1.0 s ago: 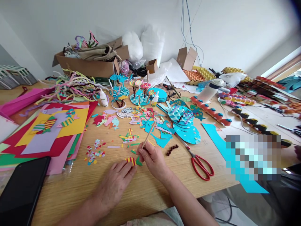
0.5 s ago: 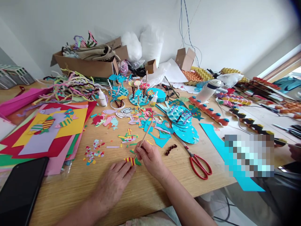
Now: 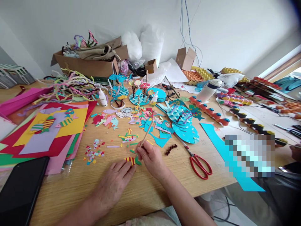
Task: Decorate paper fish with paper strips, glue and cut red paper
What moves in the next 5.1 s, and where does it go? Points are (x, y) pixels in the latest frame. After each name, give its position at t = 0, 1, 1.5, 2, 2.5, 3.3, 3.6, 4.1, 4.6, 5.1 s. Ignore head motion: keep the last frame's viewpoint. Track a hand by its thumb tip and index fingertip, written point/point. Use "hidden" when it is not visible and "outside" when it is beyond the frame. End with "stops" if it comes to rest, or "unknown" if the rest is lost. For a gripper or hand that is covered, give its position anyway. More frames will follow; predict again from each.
wooden stick: (147, 133) (178, 148) (188, 166) (187, 162) stops
small glue bottle with yellow label: (154, 99) (154, 99) (154, 99) (154, 99) (154, 99) (154, 99) (154, 99) (154, 99) (156, 97) (156, 154)
left hand: (127, 173)/(136, 167) (124, 172)/(135, 168) (122, 170)/(134, 168) (127, 161)/(132, 164) (126, 161)/(131, 164) (134, 162)/(134, 168) (132, 159)/(132, 164) (128, 156)/(130, 160) (131, 161)/(133, 166) (125, 164)/(128, 174)
right hand: (138, 148)/(136, 153) (175, 154)/(175, 157) (188, 166)/(190, 172) (139, 161)/(134, 159) (138, 159)/(134, 160) (138, 163)/(136, 163) (143, 150)/(142, 148) (155, 102)/(157, 101) (154, 98)/(156, 97) (158, 160)/(153, 151)

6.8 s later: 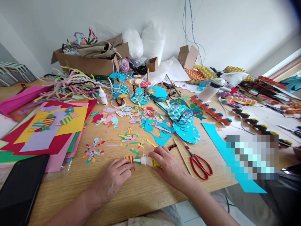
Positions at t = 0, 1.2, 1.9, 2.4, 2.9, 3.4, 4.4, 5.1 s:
right hand: (155, 164)/(148, 158) (151, 165)/(148, 162) (149, 169)/(149, 160) (151, 167)/(149, 161) (149, 168)/(148, 161) (149, 165)/(147, 160) (150, 164)/(148, 159) (152, 168)/(148, 161)

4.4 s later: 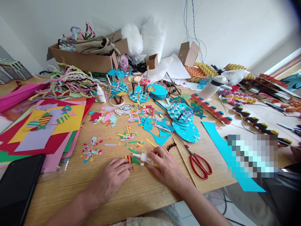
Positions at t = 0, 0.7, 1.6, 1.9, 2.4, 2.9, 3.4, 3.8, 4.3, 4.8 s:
small glue bottle with yellow label: (149, 159) (150, 163) (150, 159) (149, 156) (163, 134) (160, 96) (157, 99) stops
left hand: (128, 174)/(130, 175) (128, 175)/(131, 176) (127, 172)/(131, 175) (126, 172)/(130, 175) (127, 173)/(131, 175) (127, 171)/(130, 174) (127, 169)/(132, 172) (127, 170)/(128, 177) (123, 167)/(126, 174) (127, 167)/(124, 174)
right hand: (149, 163)/(147, 158) (151, 167)/(146, 160) (149, 164)/(146, 157) (148, 161)/(146, 155) (164, 139)/(160, 132) (155, 98)/(159, 95) (156, 98)/(157, 99) (160, 103)/(162, 101) (141, 160)/(139, 163) (131, 167)/(130, 171)

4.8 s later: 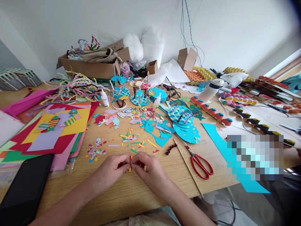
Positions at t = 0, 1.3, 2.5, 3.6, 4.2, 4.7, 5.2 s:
small yellow paper strip: (130, 163) (142, 161) (139, 159) (135, 162) (135, 162) (134, 162) (134, 159)
left hand: (130, 165)/(127, 171) (138, 161)/(143, 161) (140, 154)/(136, 159) (133, 156)/(134, 160) (133, 155)/(135, 159) (129, 158)/(133, 164) (126, 168)/(136, 163)
right hand: (134, 166)/(133, 169) (145, 159)/(145, 167) (145, 162)/(139, 163) (136, 161)/(136, 165) (136, 161)/(136, 165) (138, 163)/(136, 167) (140, 160)/(136, 162)

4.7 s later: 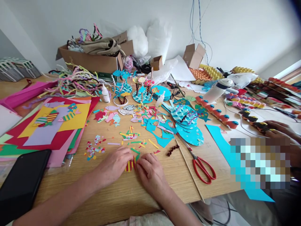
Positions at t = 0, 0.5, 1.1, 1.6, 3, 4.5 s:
left hand: (129, 158)/(133, 164) (126, 168)/(135, 163) stops
right hand: (138, 163)/(136, 167) (140, 161)/(136, 162) (139, 159)/(132, 159) (139, 159)/(132, 160) (139, 160)/(132, 161) (140, 157)/(136, 160)

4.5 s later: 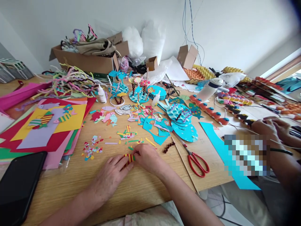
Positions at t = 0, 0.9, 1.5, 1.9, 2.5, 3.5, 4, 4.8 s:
left hand: (124, 168)/(134, 163) (121, 169)/(132, 166) (121, 170)/(131, 167) (124, 170)/(133, 163) (125, 169)/(134, 163) (106, 169)/(119, 166) (107, 165)/(110, 168) (104, 159)/(117, 159)
right hand: (137, 155)/(133, 158) (136, 153)/(131, 156) (134, 152)/(130, 155) (137, 154)/(133, 157) (137, 157)/(133, 160) (135, 154)/(130, 157) (141, 151)/(137, 153) (150, 158)/(145, 162)

